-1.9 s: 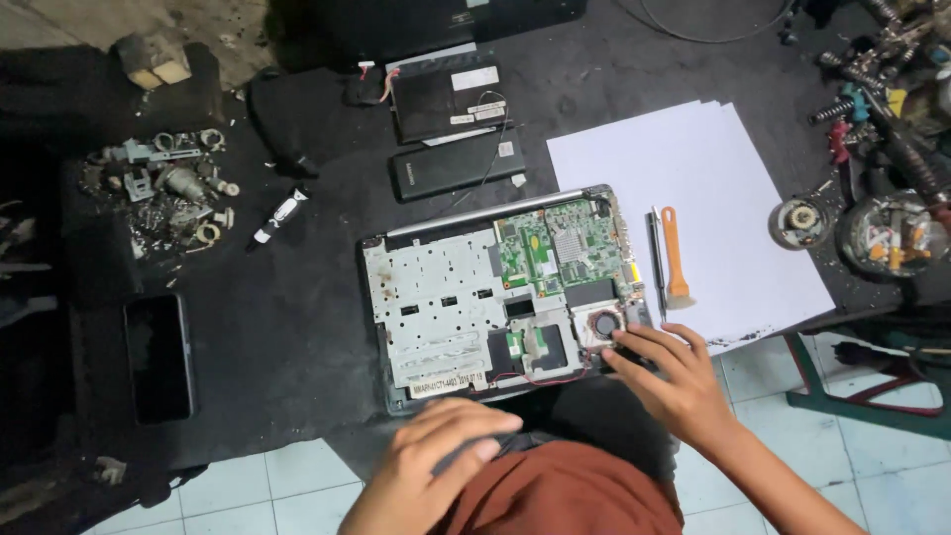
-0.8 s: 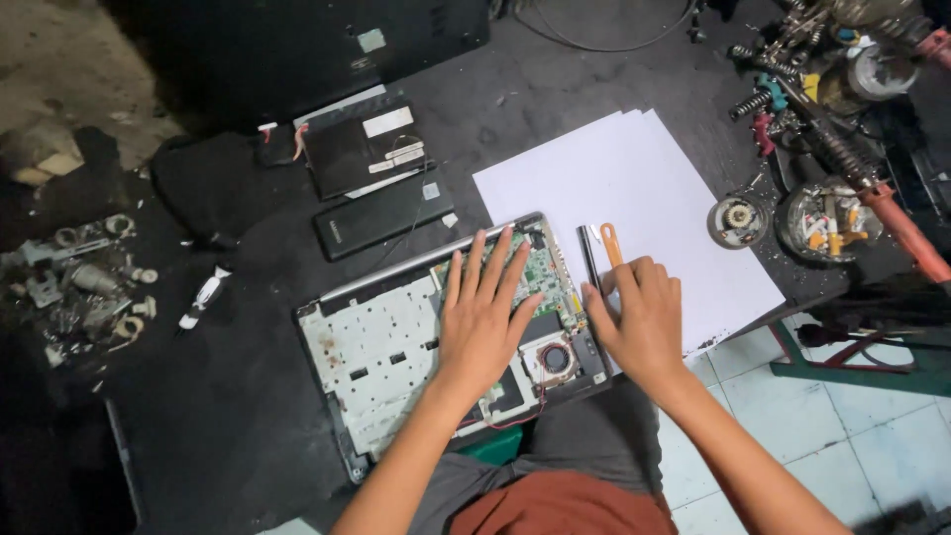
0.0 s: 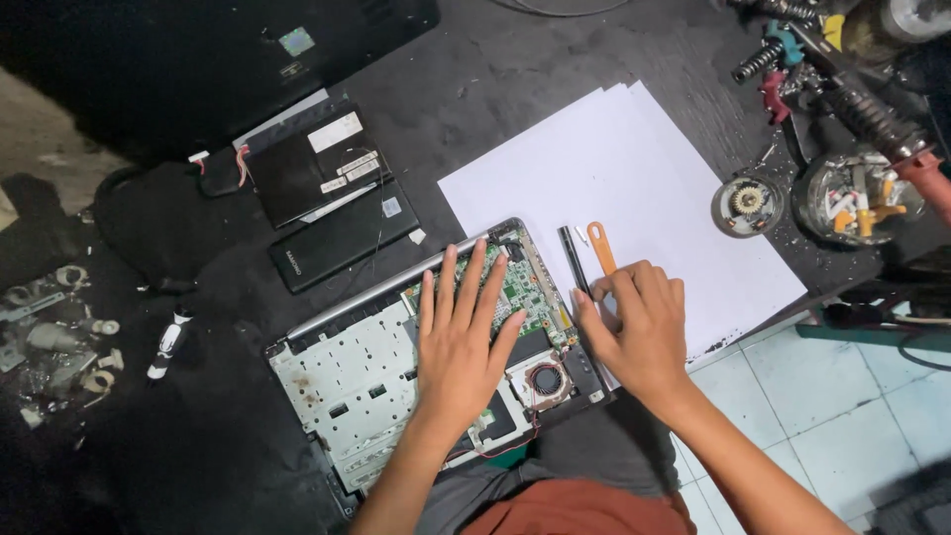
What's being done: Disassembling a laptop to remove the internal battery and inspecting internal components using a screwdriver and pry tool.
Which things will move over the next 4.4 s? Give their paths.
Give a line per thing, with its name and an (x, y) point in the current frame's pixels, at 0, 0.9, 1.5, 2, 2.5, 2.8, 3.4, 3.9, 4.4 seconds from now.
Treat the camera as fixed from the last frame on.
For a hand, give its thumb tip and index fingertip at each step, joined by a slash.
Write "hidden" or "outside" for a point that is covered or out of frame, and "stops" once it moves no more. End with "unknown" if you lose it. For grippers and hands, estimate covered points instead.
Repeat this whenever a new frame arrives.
thin black screwdriver: (575, 270) (572, 265) (532, 183) (531, 191) (538, 198) (533, 191) (532, 200) (533, 206) (524, 212)
left hand: (524, 315)/(505, 260) (516, 325)/(497, 270) (470, 380)/(456, 327) stops
right hand: (578, 298)/(597, 303) (570, 289)/(593, 285) (515, 212)/(574, 110) (515, 216)/(547, 144) (532, 202)/(565, 170) (522, 189)/(542, 170) (543, 192)/(538, 181) (537, 201)/(542, 196) (540, 197)/(537, 199)

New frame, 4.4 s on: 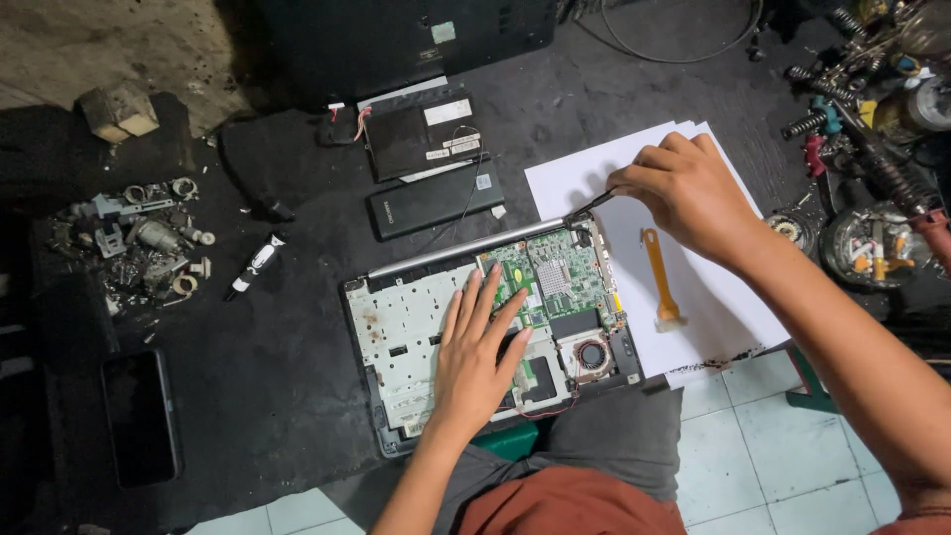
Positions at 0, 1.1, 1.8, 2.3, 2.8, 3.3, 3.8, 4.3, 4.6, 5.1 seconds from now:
thin black screwdriver: (605, 198) (609, 200) (612, 196) (608, 198) (600, 208) (593, 204) (594, 206) (613, 249) (499, 345) (312, 295)
left hand: (531, 330)/(527, 291) (536, 331)/(532, 286) (533, 329)/(524, 290) (534, 328)/(530, 288) (537, 329)/(532, 284) (537, 328)/(531, 283) (534, 327)/(529, 282) (525, 338)/(530, 298) (487, 368)/(493, 367) (293, 307)/(311, 290)
right hand: (621, 187)/(617, 189) (609, 200)/(605, 194) (614, 195)/(607, 193) (611, 199)/(606, 192) (660, 202)/(606, 192) (612, 197)/(603, 188) (606, 202)/(598, 195) (615, 252)/(622, 251) (513, 351)/(502, 323) (495, 322)/(483, 311)

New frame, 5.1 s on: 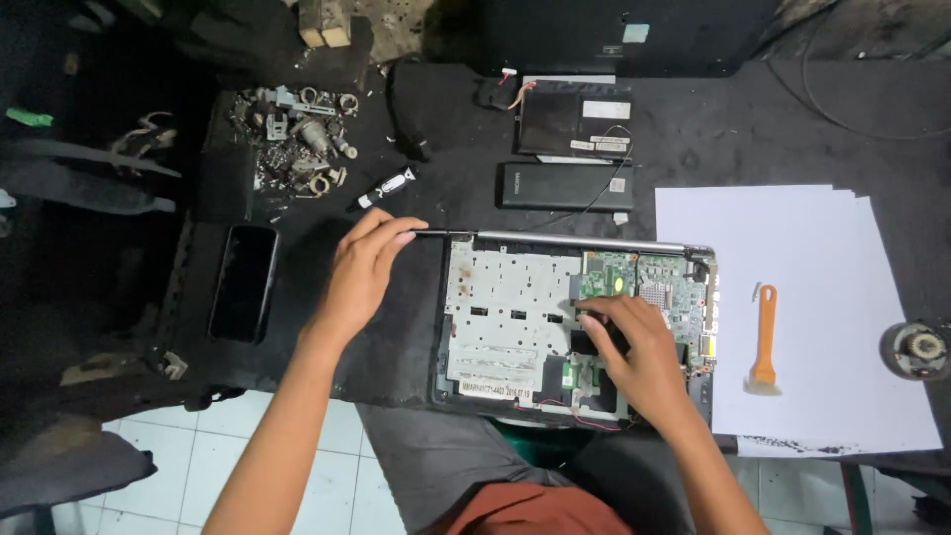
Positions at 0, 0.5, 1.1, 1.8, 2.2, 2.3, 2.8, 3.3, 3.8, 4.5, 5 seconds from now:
thin black screwdriver: (426, 232) (429, 227) (438, 229) (450, 226) (450, 214) (451, 221) (444, 227) (497, 273) (555, 323) stops
long silver hinge cover: (580, 241) (580, 241) (580, 241) (580, 241) (579, 231) (581, 234) (574, 237) (613, 154) (623, 159) (572, 215) (571, 225)
left hand: (407, 236)/(426, 226) (409, 230)/(428, 224) (419, 232)/(430, 229) (435, 234)/(446, 227) (428, 218)/(441, 212) (428, 224)/(440, 218) (427, 230)/(438, 224) (433, 267)/(451, 267) (555, 332)/(542, 328) stops
right hand: (584, 320)/(576, 306) (588, 314)/(578, 304) (584, 315)/(577, 309) (586, 313)/(579, 311) (591, 312)/(582, 308) (591, 317)/(582, 310) (631, 246)/(622, 234) (651, 216)/(647, 198) (655, 205)/(649, 184) (643, 238)/(637, 230) (650, 242)/(628, 227)

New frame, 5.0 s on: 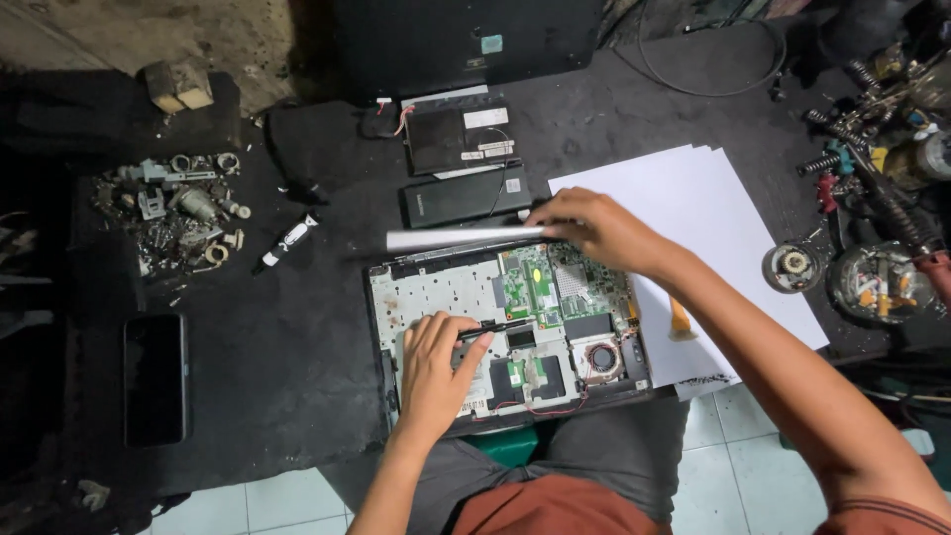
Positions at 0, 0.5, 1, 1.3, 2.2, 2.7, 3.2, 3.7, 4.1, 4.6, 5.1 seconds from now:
thin black screwdriver: (490, 328) (491, 331) (490, 332) (493, 327) (597, 310) (595, 310) stops
long silver hinge cover: (478, 235) (502, 179) (487, 207) (494, 236) (489, 234) (490, 193) (474, 251) (500, 155) (474, 190) (498, 157) (484, 179)
left hand: (490, 338)/(479, 339) (494, 339)/(481, 340) (494, 340)/(482, 339) (483, 339)/(483, 333) (570, 226)/(565, 227) (576, 208)/(569, 217) (562, 230)/(555, 229) (569, 217)/(563, 215) (559, 224)/(553, 214) (570, 225)/(566, 215) (563, 224)/(554, 217)
right hand: (551, 233)/(530, 224) (572, 222)/(576, 217) (572, 210)/(570, 207) (595, 253)/(576, 241) (630, 307)/(617, 304) (626, 309)/(615, 304) (623, 306)/(612, 303) stops

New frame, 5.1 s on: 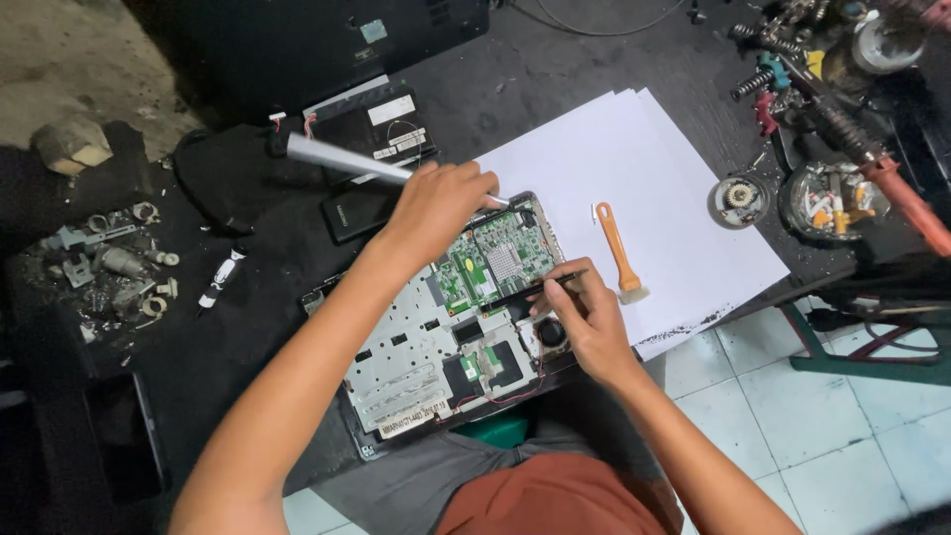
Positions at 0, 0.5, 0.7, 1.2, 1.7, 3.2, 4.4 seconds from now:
long silver hinge cover: (398, 175) (400, 220) (400, 221) (409, 144) (395, 227) (390, 217) (385, 163)

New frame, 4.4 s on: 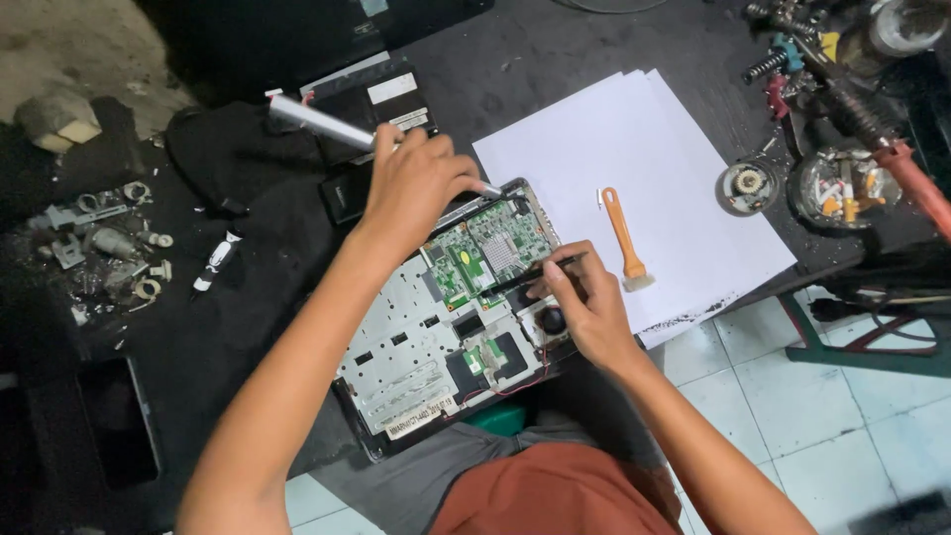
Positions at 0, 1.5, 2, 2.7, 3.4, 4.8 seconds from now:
thin black screwdriver: (526, 276) (505, 182) stops
long silver hinge cover: (383, 146) (402, 166) (396, 150) (391, 163) (514, 98) (507, 122)
left hand: (481, 187)/(470, 186) (394, 389)/(365, 345) stops
right hand: (550, 268)/(545, 264) (478, 204)/(484, 190) (479, 201)/(480, 196) (474, 208)/(472, 194) (508, 154)/(523, 151) (581, 115)/(568, 89)

